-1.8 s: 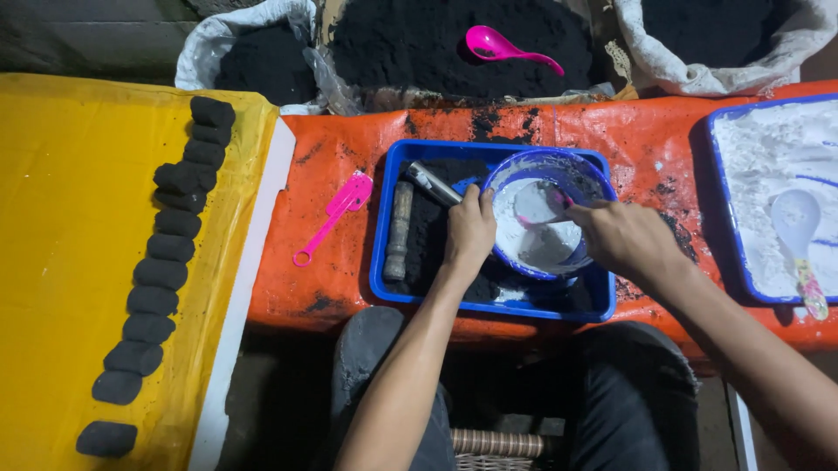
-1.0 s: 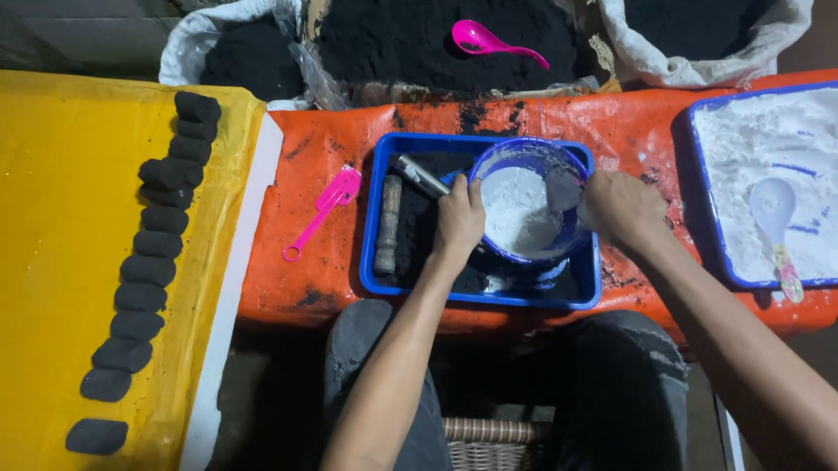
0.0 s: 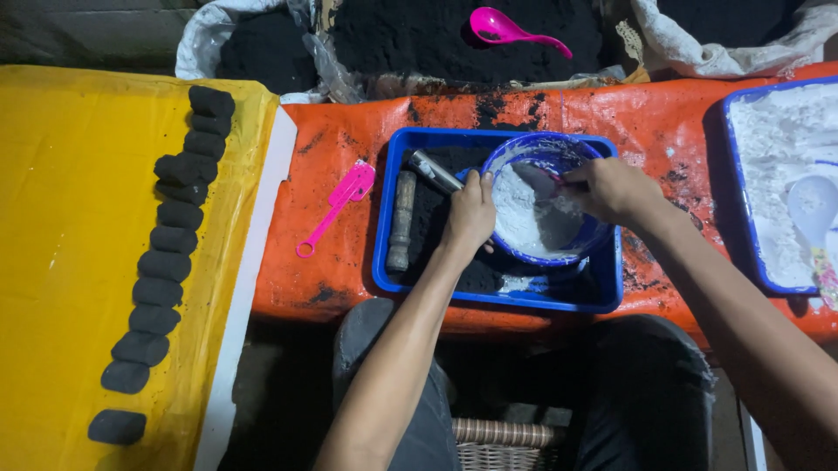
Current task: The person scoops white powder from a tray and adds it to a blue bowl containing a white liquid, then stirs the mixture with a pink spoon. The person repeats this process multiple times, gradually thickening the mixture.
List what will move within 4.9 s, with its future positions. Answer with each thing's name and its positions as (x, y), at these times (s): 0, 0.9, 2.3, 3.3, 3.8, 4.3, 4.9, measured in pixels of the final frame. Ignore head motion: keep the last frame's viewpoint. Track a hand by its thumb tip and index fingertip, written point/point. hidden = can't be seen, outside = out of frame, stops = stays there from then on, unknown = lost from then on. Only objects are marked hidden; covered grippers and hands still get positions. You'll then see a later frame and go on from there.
paste-coated pink spoon: (560, 182) (583, 236) (618, 198) (580, 170) (605, 199) (594, 217) (567, 223)
right hand: (562, 194)/(557, 183) (631, 245)/(601, 222) (652, 210)/(650, 193) (625, 188)/(606, 154) (599, 199)/(621, 203) (592, 229)/(595, 230) (571, 235)/(572, 244)

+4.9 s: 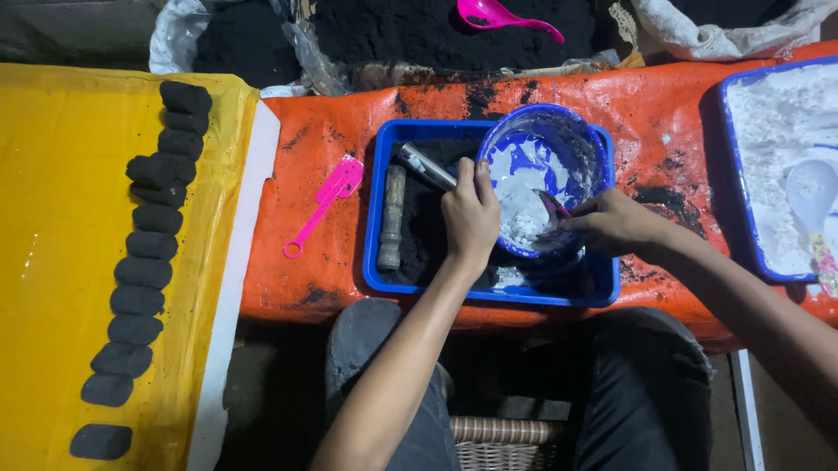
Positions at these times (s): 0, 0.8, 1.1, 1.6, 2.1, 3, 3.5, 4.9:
paste-coated pink spoon: (562, 215) (583, 179) (580, 166) (582, 159) (584, 142) (563, 159) (569, 149) (597, 196)
right hand: (566, 228)/(567, 236) (579, 191)/(585, 176) (611, 191)/(607, 167) (606, 180)/(603, 160) (604, 167)/(604, 143) (590, 188)/(586, 167) (593, 176)/(586, 155) (600, 205)/(602, 190)

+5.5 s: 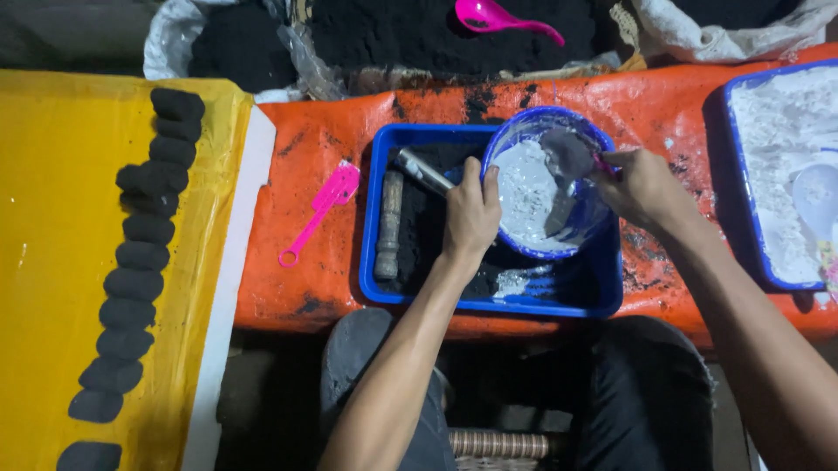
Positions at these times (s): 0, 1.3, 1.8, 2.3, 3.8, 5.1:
paste-coated pink spoon: (596, 160) (545, 201) (535, 215) (552, 236) (676, 150) (662, 166)
right hand: (594, 173)/(600, 187) (547, 222)/(540, 206) (563, 241)/(557, 230) (596, 258)/(568, 228) (720, 177)/(696, 152) (720, 193)/(693, 157)

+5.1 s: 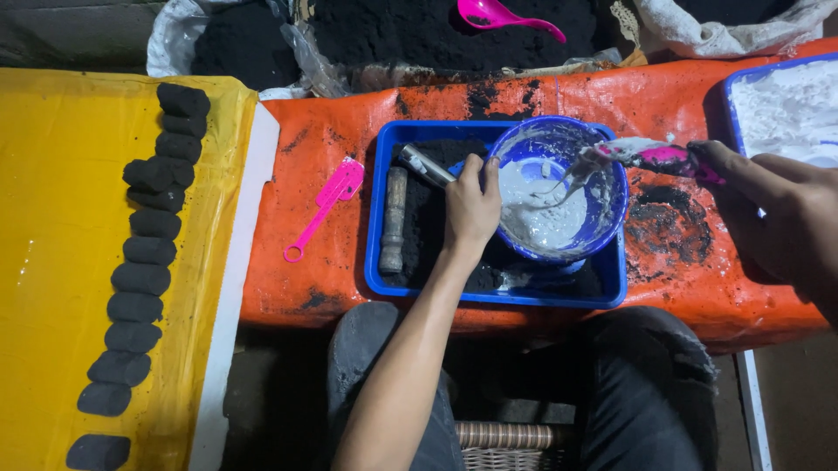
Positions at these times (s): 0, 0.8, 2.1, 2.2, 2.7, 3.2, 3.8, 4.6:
paste-coated pink spoon: (666, 157) (671, 166) (694, 139) (700, 134) (572, 152) (612, 188) (608, 202) (587, 211)
right hand: (724, 184)/(697, 148) (732, 192)/(701, 156) (748, 157)/(722, 135) (744, 154)/(730, 125) (624, 166)/(600, 141) (623, 190)/(640, 207) (613, 213)/(609, 217) (591, 224)/(589, 228)

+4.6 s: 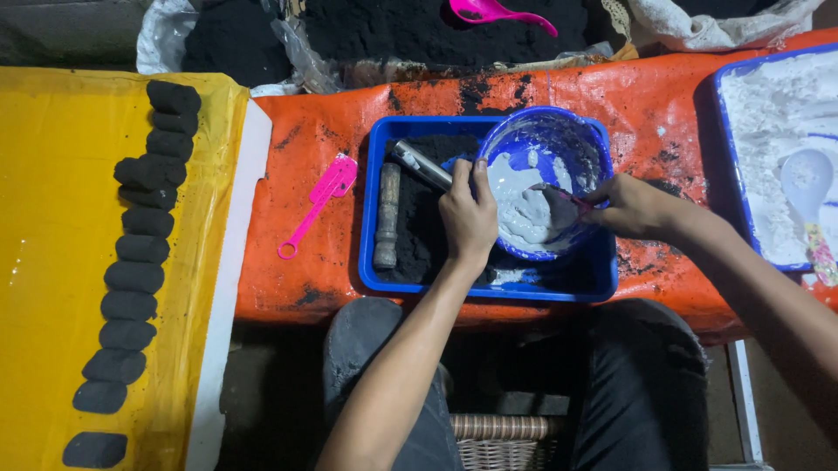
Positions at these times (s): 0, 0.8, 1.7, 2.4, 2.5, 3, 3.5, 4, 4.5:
paste-coated pink spoon: (577, 205) (568, 212) (547, 208) (523, 203) (528, 205) (586, 176) (588, 136) (587, 144) (599, 145)
left hand: (480, 166)/(479, 183) (475, 164)/(478, 180) (474, 162)/(477, 178) (470, 155)/(475, 170) stops
right hand: (581, 218)/(579, 222) (571, 226)/(567, 229) (546, 221)/(549, 221) (554, 226)/(537, 200) (563, 225)/(544, 199) (614, 191)/(609, 171) (623, 148)/(612, 129) (627, 152)/(612, 136) (642, 154)/(622, 136)

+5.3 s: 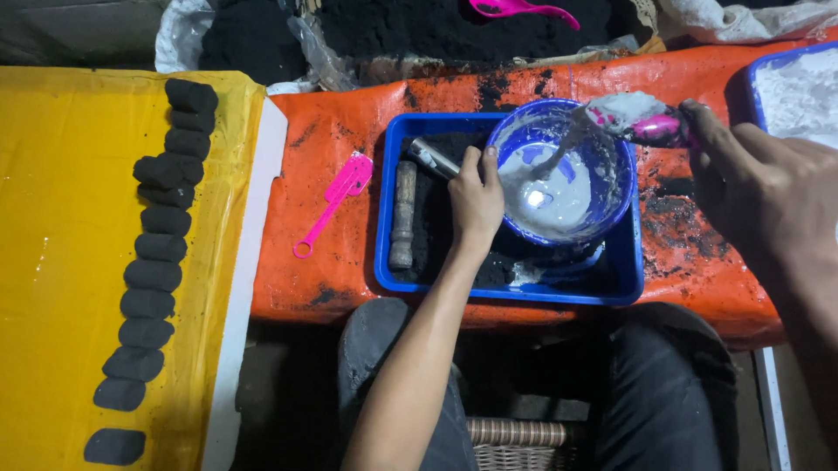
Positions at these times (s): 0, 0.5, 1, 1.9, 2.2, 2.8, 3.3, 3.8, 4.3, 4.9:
paste-coated pink spoon: (656, 126) (668, 117) (669, 116) (663, 123) (656, 127) (670, 129) (670, 129) (621, 175) (653, 140) (571, 164)
right hand: (693, 130)/(683, 108) (707, 119)/(703, 93) (706, 119)/(703, 96) (706, 124)/(697, 107) (698, 130)/(688, 111) (708, 132)/(701, 111) (711, 128)/(704, 107) (664, 190)/(651, 172) (708, 159)/(690, 140) (593, 172)/(606, 176)

